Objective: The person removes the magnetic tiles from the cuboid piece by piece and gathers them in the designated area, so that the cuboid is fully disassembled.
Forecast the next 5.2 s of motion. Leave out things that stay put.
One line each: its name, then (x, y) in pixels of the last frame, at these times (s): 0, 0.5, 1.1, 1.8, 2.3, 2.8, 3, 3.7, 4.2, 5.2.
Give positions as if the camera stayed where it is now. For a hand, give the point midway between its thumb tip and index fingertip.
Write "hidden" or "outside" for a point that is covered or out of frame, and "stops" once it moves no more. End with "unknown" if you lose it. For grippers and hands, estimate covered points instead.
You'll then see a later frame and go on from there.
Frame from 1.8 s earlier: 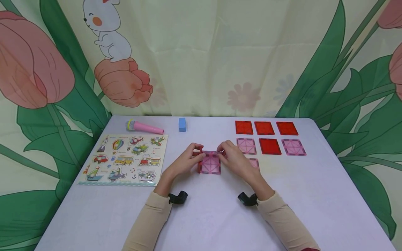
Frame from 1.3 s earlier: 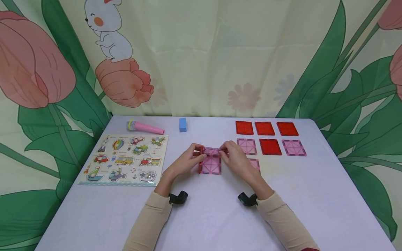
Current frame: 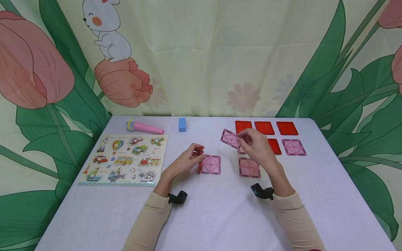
pink square magnetic tile: (231, 139) (234, 141) (236, 143) (245, 148) (258, 149) (270, 154) (274, 156) (277, 166) stops
right hand: (240, 139) (243, 139) (244, 140) (253, 143) (265, 143) (275, 147) (280, 149) (282, 160) (280, 161) (267, 145)

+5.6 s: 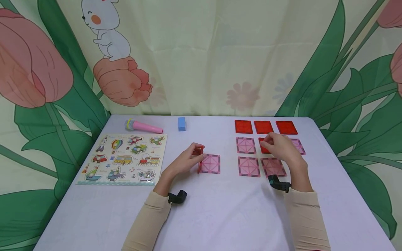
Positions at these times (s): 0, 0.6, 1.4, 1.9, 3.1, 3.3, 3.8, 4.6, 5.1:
pink square magnetic tile: (210, 164) (210, 164) (210, 164) (210, 164) (211, 163) (213, 163) (211, 160) (241, 147) (275, 146)
red square magnetic tile: (200, 160) (200, 161) (200, 160) (199, 160) (194, 158) (193, 159) (192, 159) (205, 164) (220, 178)
left hand: (207, 152) (207, 152) (207, 152) (205, 152) (196, 151) (192, 154) (192, 154) (203, 161) (217, 174)
right hand: (264, 145) (258, 146) (233, 151) (219, 160) (217, 166) (217, 165) (218, 161) (251, 150) (284, 146)

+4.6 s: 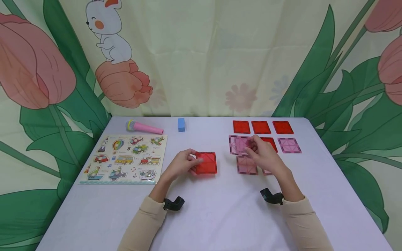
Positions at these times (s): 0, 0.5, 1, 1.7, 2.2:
pink square magnetic tile: (239, 145) (271, 144) (291, 148) (300, 162) hidden
red square magnetic tile: (205, 163) (220, 176) (236, 187) (251, 193) (251, 191)
left hand: (203, 160) (217, 172) (232, 183) (246, 189) (246, 186)
right hand: (249, 148) (280, 145) (301, 149) (311, 161) unknown

